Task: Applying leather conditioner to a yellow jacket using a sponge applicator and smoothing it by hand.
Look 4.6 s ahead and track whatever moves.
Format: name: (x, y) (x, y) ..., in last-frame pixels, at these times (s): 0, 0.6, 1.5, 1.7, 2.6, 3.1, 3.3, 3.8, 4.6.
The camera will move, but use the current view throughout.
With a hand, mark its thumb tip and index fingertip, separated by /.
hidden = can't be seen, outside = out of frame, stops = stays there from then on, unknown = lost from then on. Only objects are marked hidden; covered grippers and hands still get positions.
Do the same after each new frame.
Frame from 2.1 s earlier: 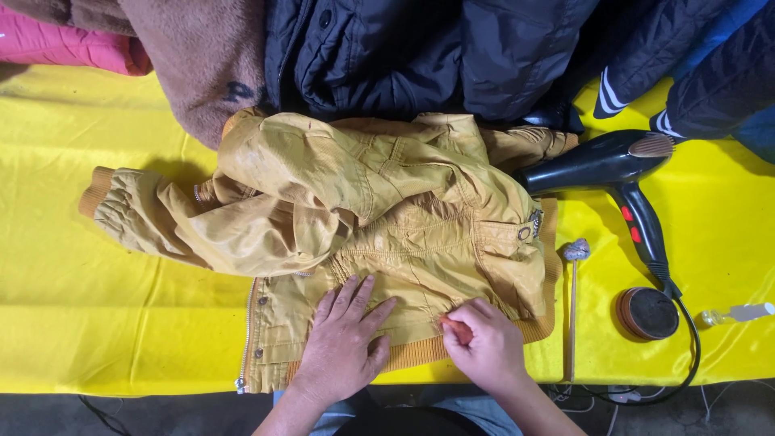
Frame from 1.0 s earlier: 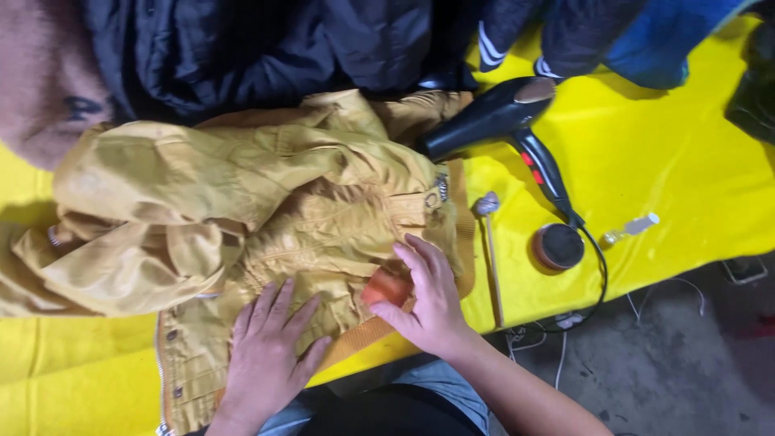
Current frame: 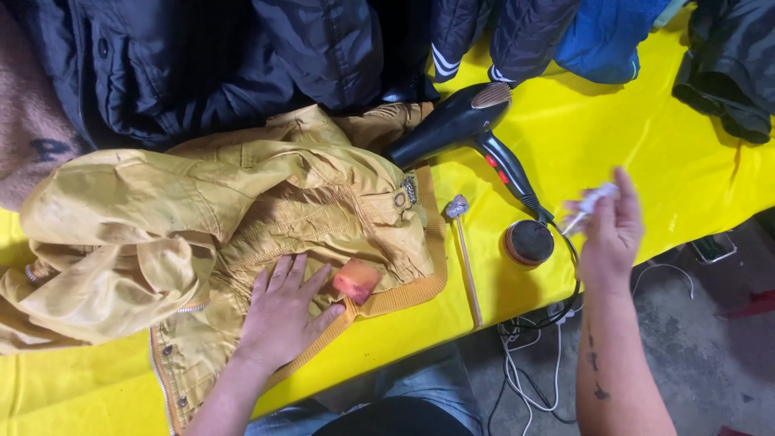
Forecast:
small clear spray bottle: (590, 206) (344, 283) (320, 316) (341, 302) (383, 293) (352, 306) (466, 230) (605, 177) (589, 187)
left hand: (347, 305)/(332, 263) (341, 328)/(328, 277) (226, 270)/(243, 248) (227, 270)/(243, 249) (226, 273)/(243, 252) (231, 275)/(246, 253) (236, 276)/(250, 254) (239, 278)/(250, 258) (243, 280)/(253, 260)
right hand: (606, 196)/(614, 170) (339, 300)/(318, 267) (307, 322)/(287, 313) (331, 305)/(307, 297) (367, 298)/(352, 287) (341, 316)/(330, 295) (459, 236)/(474, 214) (598, 172)/(618, 168) (621, 169)/(674, 169)

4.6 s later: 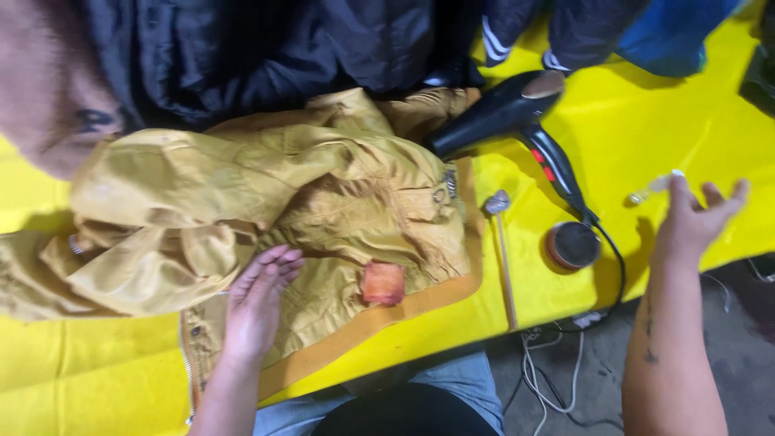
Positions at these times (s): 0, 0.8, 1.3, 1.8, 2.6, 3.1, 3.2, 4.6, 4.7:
orange sponge applicator: (383, 283) (354, 298) (361, 284) (307, 333) (320, 331) (360, 328) (380, 319) (389, 267) (389, 267)
yellow jacket: (266, 233) (266, 233) (259, 235) (266, 231) (265, 237) (270, 244) (274, 248) (266, 239) (267, 239)
left hand: (274, 268)/(285, 249) (281, 275)/(287, 252) (286, 305)/(287, 286) (285, 309)/(277, 273) (293, 322)/(265, 275) (244, 335)/(214, 306) (215, 345)/(176, 320) (322, 309)/(324, 283) (315, 310)/(323, 283)
right hand: (680, 177)/(742, 181) (361, 314)/(357, 278) (374, 282)/(364, 265) (311, 327)/(312, 328) (327, 325)/(327, 328) (354, 326)/(359, 317) (377, 315)/(377, 306) (386, 269)/(391, 254) (386, 269)/(391, 254)

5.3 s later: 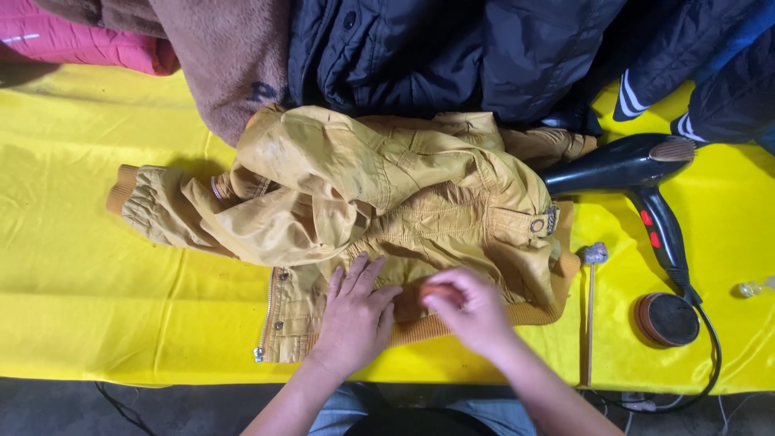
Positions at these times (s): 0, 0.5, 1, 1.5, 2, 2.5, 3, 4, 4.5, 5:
orange sponge applicator: (442, 296) (457, 303) (400, 314) (419, 305) (454, 305) (401, 312) (493, 304) (491, 301) (489, 287) (495, 306)
yellow jacket: (373, 228) (377, 229) (373, 228) (370, 227) (372, 228) (365, 227) (368, 225) (371, 220) (358, 223) (362, 225)
left hand: (389, 305)/(400, 290) (371, 304)/(395, 280) (368, 307)/(379, 297) (360, 312)/(386, 305) (358, 311)/(387, 303) (361, 310)/(382, 303) (353, 316)/(381, 304) (408, 310)/(410, 290) (345, 308)/(364, 293) (420, 322)/(428, 303)
right hand: (427, 298)/(425, 287) (446, 296)/(452, 300) (395, 310)/(397, 310) (412, 302)/(412, 302) (445, 300)/(451, 305) (398, 307)/(402, 311) (480, 306)/(479, 302) (478, 300)/(483, 297) (477, 282)/(483, 272) (484, 302)/(491, 294)

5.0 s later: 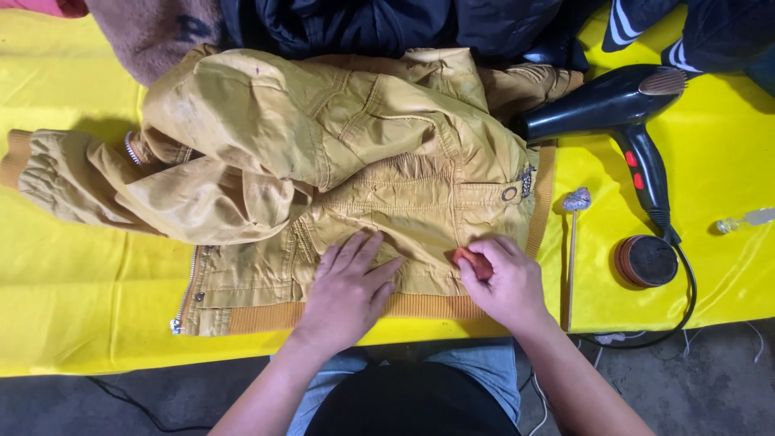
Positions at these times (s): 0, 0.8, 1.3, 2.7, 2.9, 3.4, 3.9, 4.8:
orange sponge applicator: (472, 263) (436, 288) (396, 285) (409, 292) (444, 289) (413, 286) (450, 283) (393, 294)
left hand: (394, 285)/(402, 265) (356, 288)/(363, 282) (348, 299)/(363, 282) (385, 303)/(391, 268) (383, 300)/(389, 265) (392, 292)/(388, 264) (384, 291)/(389, 266) (379, 295)/(388, 269)
right hand: (461, 260)/(468, 251) (430, 286)/(433, 285) (391, 281)/(393, 282) (404, 286)/(409, 287) (440, 285)/(441, 289) (405, 282)/(412, 283) (436, 278)/(440, 278) (393, 297)/(390, 289)

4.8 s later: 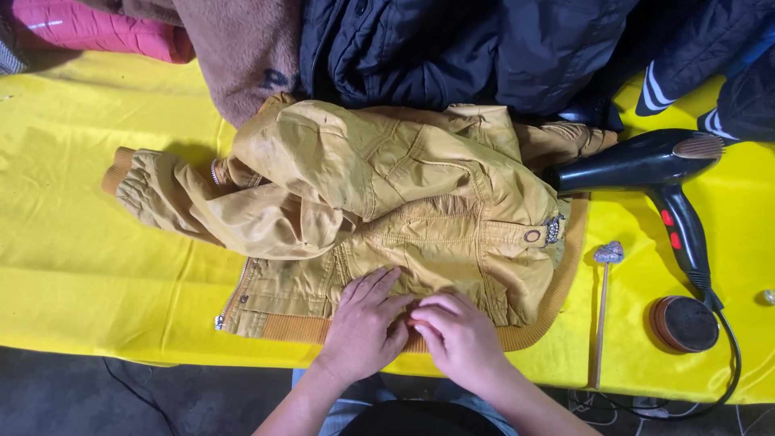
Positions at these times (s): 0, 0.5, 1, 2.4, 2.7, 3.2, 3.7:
orange sponge applicator: (418, 322) (476, 322) (468, 328) (474, 323) (501, 314) (516, 285) (502, 317)
left hand: (405, 321)/(415, 297) (406, 321)/(414, 297) (407, 322)/(412, 297) (404, 321)/(409, 299) (408, 316)/(410, 295) (467, 322)/(478, 309) (465, 324)/(473, 316)
right hand: (418, 325)/(416, 317) (464, 316)/(463, 312) (463, 323)/(463, 328) (473, 318)/(471, 321) (485, 315)/(481, 314) (504, 280)/(509, 273) (497, 314)/(500, 312)

